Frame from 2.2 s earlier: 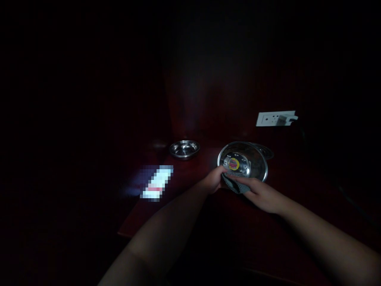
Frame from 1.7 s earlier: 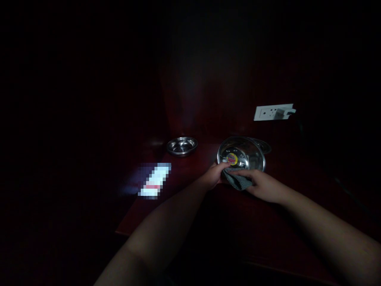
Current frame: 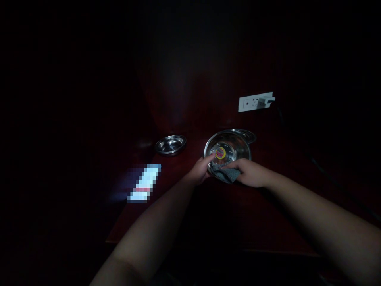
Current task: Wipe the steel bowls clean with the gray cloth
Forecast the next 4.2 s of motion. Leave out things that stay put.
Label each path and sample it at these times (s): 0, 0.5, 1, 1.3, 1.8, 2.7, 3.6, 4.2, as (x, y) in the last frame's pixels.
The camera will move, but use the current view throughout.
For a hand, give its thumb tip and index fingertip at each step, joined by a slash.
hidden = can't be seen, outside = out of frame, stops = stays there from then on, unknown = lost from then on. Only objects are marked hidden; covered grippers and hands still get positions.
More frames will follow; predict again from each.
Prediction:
gray cloth: (225, 172) (228, 168) (223, 172) (224, 167) (225, 160) (228, 162) (220, 169) (220, 168)
left hand: (215, 153)/(220, 155) (221, 160)/(221, 155) (218, 153)/(222, 152) (212, 150)/(222, 153) (216, 152)/(223, 151) (215, 152)/(221, 153) (205, 148)/(218, 149) (204, 147)/(218, 148)
right hand: (227, 177)/(218, 175) (238, 172)/(226, 166) (224, 176)/(211, 170) (219, 168)/(208, 161) (229, 169)/(214, 149) (237, 169)/(226, 156) (228, 180)/(213, 167) (229, 177)/(212, 165)

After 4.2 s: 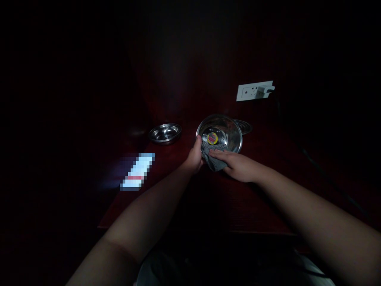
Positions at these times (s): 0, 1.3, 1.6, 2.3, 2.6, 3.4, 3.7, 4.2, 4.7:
left hand: (199, 136)/(213, 137) (203, 137)/(222, 139) (210, 141)/(220, 141) (212, 145)/(221, 145) stops
right hand: (222, 166)/(206, 154) (217, 170)/(208, 159) (224, 164)/(209, 156) (220, 166)/(208, 160) (219, 162)/(210, 161) (223, 164)/(209, 157) stops

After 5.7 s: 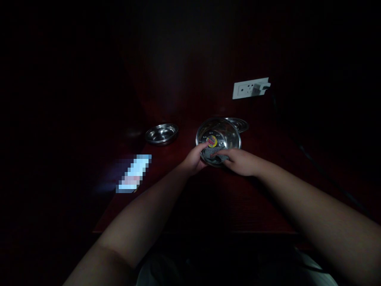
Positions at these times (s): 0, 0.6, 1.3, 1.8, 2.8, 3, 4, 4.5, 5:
gray cloth: (214, 155) (214, 153) (217, 150) (218, 144) (213, 154) (214, 155) stops
left hand: (209, 143)/(217, 143) (209, 144)/(218, 143) (210, 145)/(215, 140) (207, 140)/(222, 143) (202, 138)/(216, 139) stops
right hand: (223, 161)/(211, 157) (223, 160)/(211, 154) (222, 154)/(211, 151) (217, 151)/(207, 141) (214, 164)/(210, 165) (215, 163)/(213, 165) (217, 163)/(211, 159) stops

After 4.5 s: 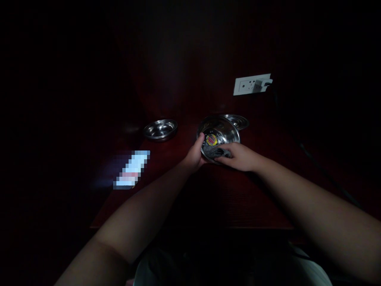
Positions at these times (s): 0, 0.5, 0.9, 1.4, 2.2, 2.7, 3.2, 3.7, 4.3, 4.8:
gray cloth: (215, 152) (216, 152) (216, 152) (215, 152) (214, 153) (215, 153) (216, 141) (218, 141) (214, 150) (214, 152)
left hand: (202, 134)/(217, 136) (202, 134)/(216, 136) (203, 134)/(216, 137) (203, 134)/(217, 137) (202, 134)/(216, 136) (203, 135)/(217, 137) (203, 136)/(215, 140) (207, 144)/(213, 141) (205, 137)/(216, 140) (205, 136)/(216, 139)
right hand: (216, 160)/(209, 155) (217, 160)/(211, 156) (217, 159)/(211, 156) (218, 157)/(209, 154) (221, 157)/(210, 154) (222, 156)/(211, 153) (224, 150)/(214, 143) (224, 152)/(213, 139) (222, 157)/(206, 148) (216, 156)/(208, 158)

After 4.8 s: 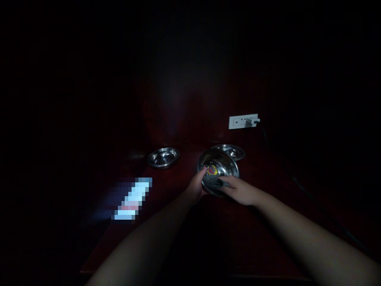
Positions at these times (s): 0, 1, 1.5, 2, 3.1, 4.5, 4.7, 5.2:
gray cloth: (215, 183) (217, 182) (234, 162) (216, 183) (216, 176) (217, 178) (217, 179) (217, 182)
right hand: (218, 187)/(210, 189) (220, 182)/(215, 183) (232, 169)/(225, 162) (218, 190)/(213, 190) (220, 182)/(208, 177) (216, 182)/(214, 189) (215, 187)/(209, 180) (215, 191)/(207, 182)

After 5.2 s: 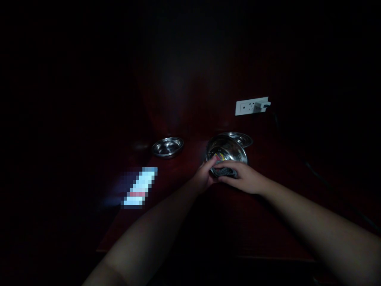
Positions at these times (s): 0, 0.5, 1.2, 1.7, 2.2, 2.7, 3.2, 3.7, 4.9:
left hand: (216, 156)/(223, 157) (214, 156)/(225, 158) (212, 156)/(220, 156) (213, 156)/(218, 156) (213, 155)/(215, 154) (214, 156)/(217, 155) (219, 159)/(218, 154) (214, 155)/(218, 155) (219, 159)/(220, 157)
right hand: (221, 179)/(212, 170) (220, 175)/(212, 172) (220, 177)/(218, 178) (221, 177)/(219, 179) (221, 175)/(222, 178) (223, 174)/(221, 175) (223, 173)/(220, 176) (222, 171)/(220, 174) (223, 179)/(219, 177)

